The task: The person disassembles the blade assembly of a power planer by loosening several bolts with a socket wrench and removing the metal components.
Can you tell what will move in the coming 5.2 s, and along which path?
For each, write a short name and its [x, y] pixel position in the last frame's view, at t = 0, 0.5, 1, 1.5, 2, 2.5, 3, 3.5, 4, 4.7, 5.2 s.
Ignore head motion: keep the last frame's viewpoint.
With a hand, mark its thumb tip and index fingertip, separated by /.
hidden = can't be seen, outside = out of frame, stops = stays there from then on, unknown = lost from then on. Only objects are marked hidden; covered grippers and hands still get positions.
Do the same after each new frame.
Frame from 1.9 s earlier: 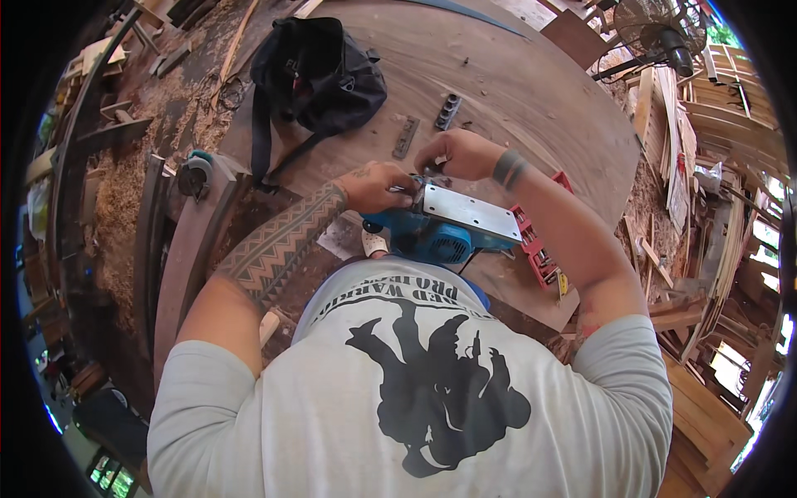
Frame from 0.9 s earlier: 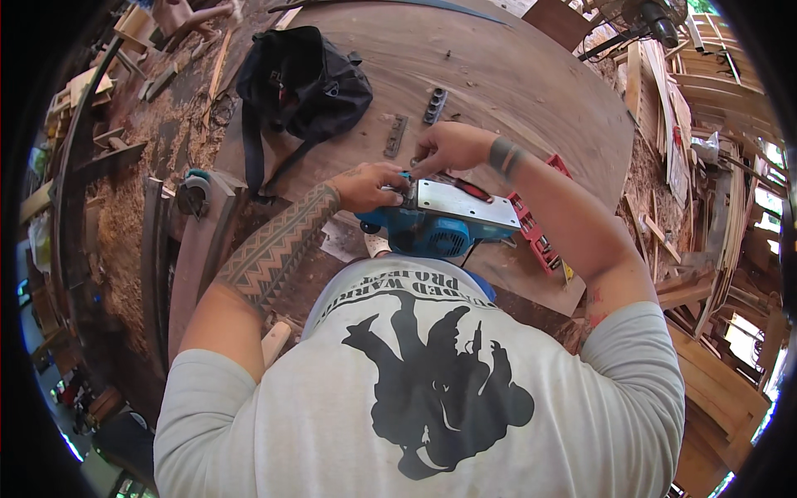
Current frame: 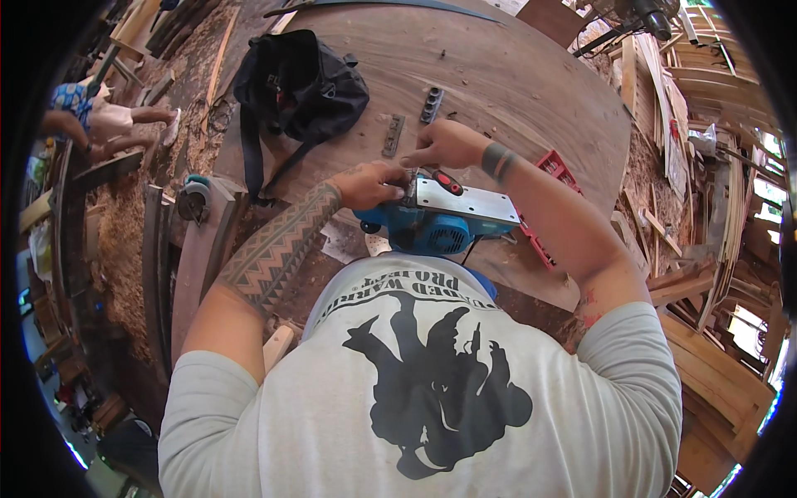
blue power planer with silver sole: [441, 215] [441, 216] [440, 216] [440, 216] [440, 215] [445, 216] [440, 231] [438, 230] [437, 232] [432, 221] [432, 222]
socket wrench with red and black handle: [442, 179] hidden hidden hidden hidden hidden [491, 184] stops
left hand: [397, 194]/[404, 185] [397, 205]/[404, 188] [391, 229]/[401, 190] [392, 227]/[399, 193] [393, 231]/[408, 195] [391, 235]/[410, 202] [389, 232]/[407, 198] [392, 233]/[407, 195] [391, 234]/[405, 196] [388, 235]/[400, 214] [383, 236]/[399, 217]
right hand: [414, 172]/[422, 162] [421, 179]/[406, 164] [413, 179]/[414, 162] [407, 173]/[433, 167] [424, 178]/[412, 162] [465, 143]/[467, 130] [409, 193]/[422, 193] [408, 203]/[415, 199] stops

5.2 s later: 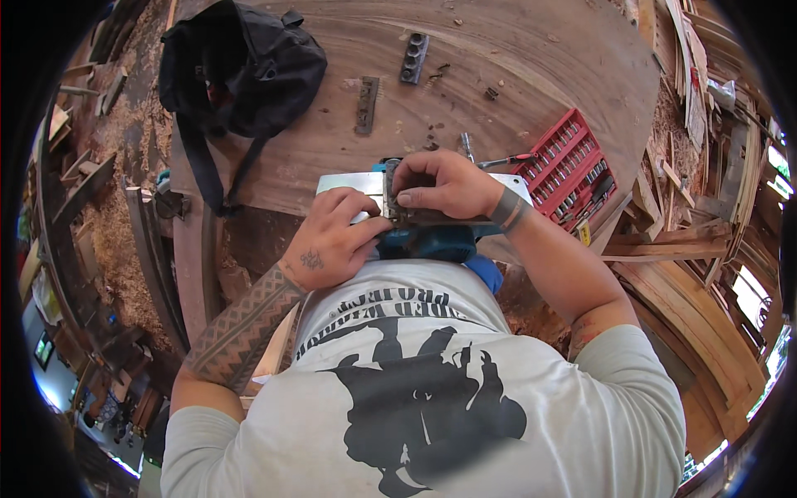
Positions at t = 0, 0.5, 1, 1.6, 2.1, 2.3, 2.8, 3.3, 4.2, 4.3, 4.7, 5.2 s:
left hand: [368, 246]/[384, 225] [368, 237]/[368, 204] [376, 241]/[384, 217] [379, 239]/[383, 216] [376, 234]/[375, 210] [375, 229]/[373, 205] [374, 228]/[373, 190] [379, 245]/[382, 183] [382, 263]/[394, 225] [383, 264]/[394, 226] [384, 264]/[399, 219] [380, 257]/[396, 215]
right hand: [401, 202]/[397, 194] [402, 209]/[396, 197] [409, 215]/[394, 208] [399, 172]/[394, 158] [397, 171]/[393, 163] [396, 171]/[394, 166] [398, 172]/[390, 169] [401, 177]/[392, 170] [405, 189]/[393, 178] [406, 188]/[394, 179] [407, 188]/[400, 181] [406, 180]/[399, 176]

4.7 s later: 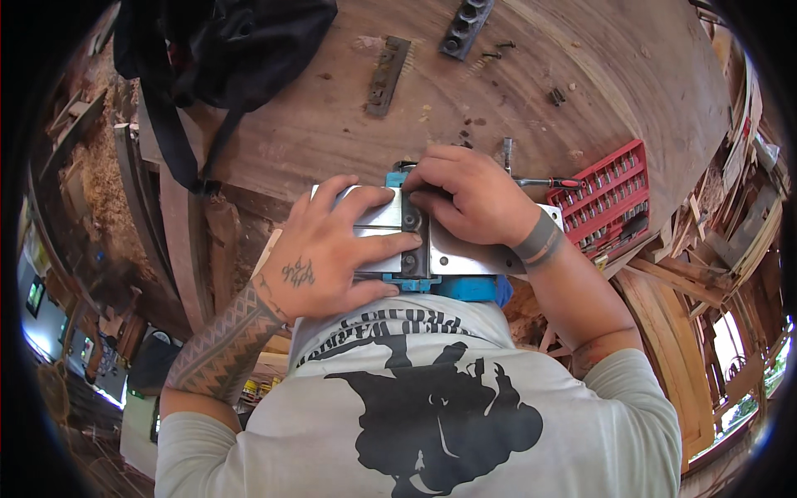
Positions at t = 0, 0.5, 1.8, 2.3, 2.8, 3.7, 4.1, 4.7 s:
blue power planer with silver sole: [441, 253] [441, 244] [420, 238] [421, 240] [419, 241] [440, 220] [439, 217] [429, 238]
left hand: [380, 291]/[406, 242] [376, 281]/[403, 234] [382, 285]/[393, 240] [379, 286]/[397, 237] [381, 279]/[392, 236] [388, 288]/[410, 245] [380, 289]/[407, 231] [389, 281]/[410, 216]
right hand: [422, 201]/[415, 189] [423, 189]/[415, 179] [425, 265]/[429, 247] [433, 259]/[420, 247] [425, 261]/[418, 247] [431, 270]/[437, 258] [434, 273]/[424, 257] [422, 258]/[433, 243]

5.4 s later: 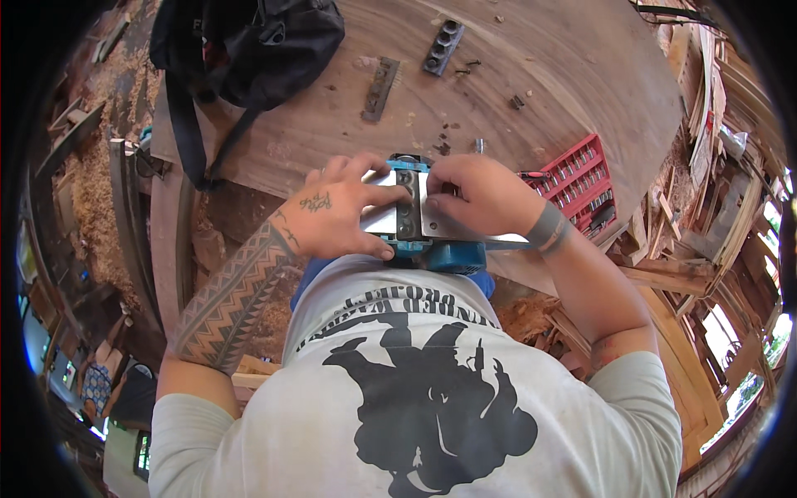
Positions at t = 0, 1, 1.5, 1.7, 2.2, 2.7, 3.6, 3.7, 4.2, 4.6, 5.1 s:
small dark bolt: [517, 102] [517, 102] [517, 102] [517, 102] [517, 102] [517, 102] [517, 102] [517, 102] [522, 110] [446, 148] [406, 185]
left hand: [379, 255]/[398, 199] [379, 261]/[398, 203] [379, 261]/[395, 207] [378, 260]/[391, 209] [379, 259]/[391, 210] [378, 257]/[392, 207] [379, 255]/[400, 202] [380, 253]/[399, 200] [379, 253]/[400, 214] [382, 252]/[398, 228] [380, 258]/[397, 232]
right hand: [435, 203]/[440, 195] [415, 232]/[416, 222] [417, 229]/[399, 213] [414, 234]/[395, 220] [415, 231]/[399, 219] [414, 229]/[397, 218] [453, 136]/[455, 124] [492, 113]/[497, 104] [510, 113]/[522, 109] [454, 158]/[452, 142] [424, 191]/[405, 182]

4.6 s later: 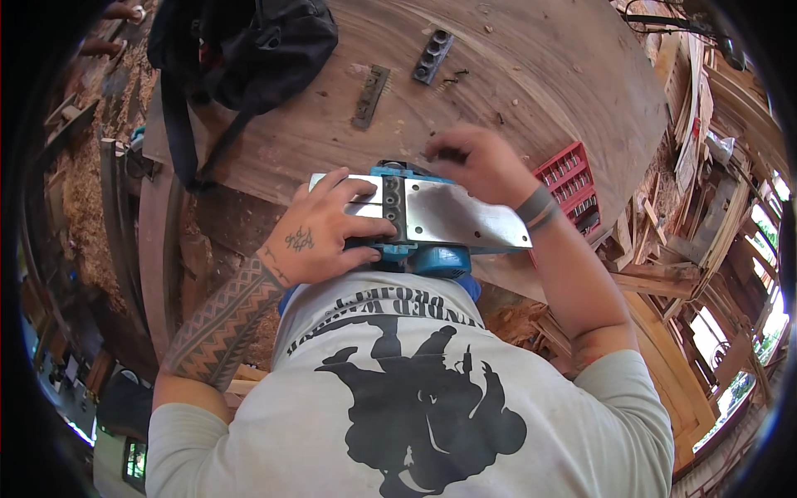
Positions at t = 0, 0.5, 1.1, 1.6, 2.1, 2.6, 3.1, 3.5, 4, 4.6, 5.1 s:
blue power planer with silver sole: [421, 219] [418, 227] [420, 229] [419, 230] [419, 228] [421, 226] [421, 226] [421, 226] [421, 217] [427, 217] [427, 247]
small dark bolt: [433, 154] [393, 179] [391, 177] hidden hidden hidden hidden hidden hidden hidden hidden
left hand: [370, 256]/[385, 232] [368, 261]/[385, 236] [368, 257]/[385, 234] [368, 257]/[384, 232] [366, 257]/[384, 233] [374, 255]/[388, 234] [373, 256]/[388, 233] [373, 256]/[390, 233] [371, 252]/[387, 230] [366, 243]/[386, 224] [351, 257]/[370, 266]
right hand: [441, 165]/[439, 150] [411, 197]/[393, 187] [407, 201]/[392, 193] [406, 201]/[395, 193] [407, 196]/[401, 189] [407, 196]/[397, 186] [405, 193]/[406, 184] [410, 197]/[407, 187] [403, 176]/[425, 172] [410, 169]/[432, 168] [436, 194]/[464, 181]

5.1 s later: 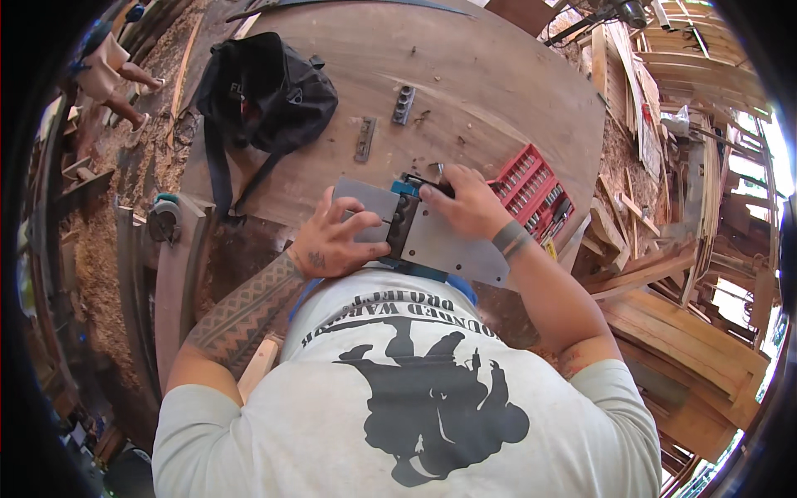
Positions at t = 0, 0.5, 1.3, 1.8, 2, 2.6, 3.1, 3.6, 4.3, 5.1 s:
left hand: [364, 255]/[381, 253] [357, 257]/[372, 251] [378, 240]/[380, 218] [390, 221]/[389, 210] [391, 220]/[395, 210] [387, 223]/[388, 207] [392, 218]/[386, 208] [384, 244]/[392, 207] [385, 240]/[399, 208] [374, 238]/[390, 204]
right hand: [420, 189]/[441, 185] [403, 178]/[406, 181] [400, 177]/[401, 179] [406, 178]/[405, 178] [408, 178]/[408, 179] [405, 177]/[405, 179] [404, 177]/[403, 180] [409, 203]/[405, 177] stops

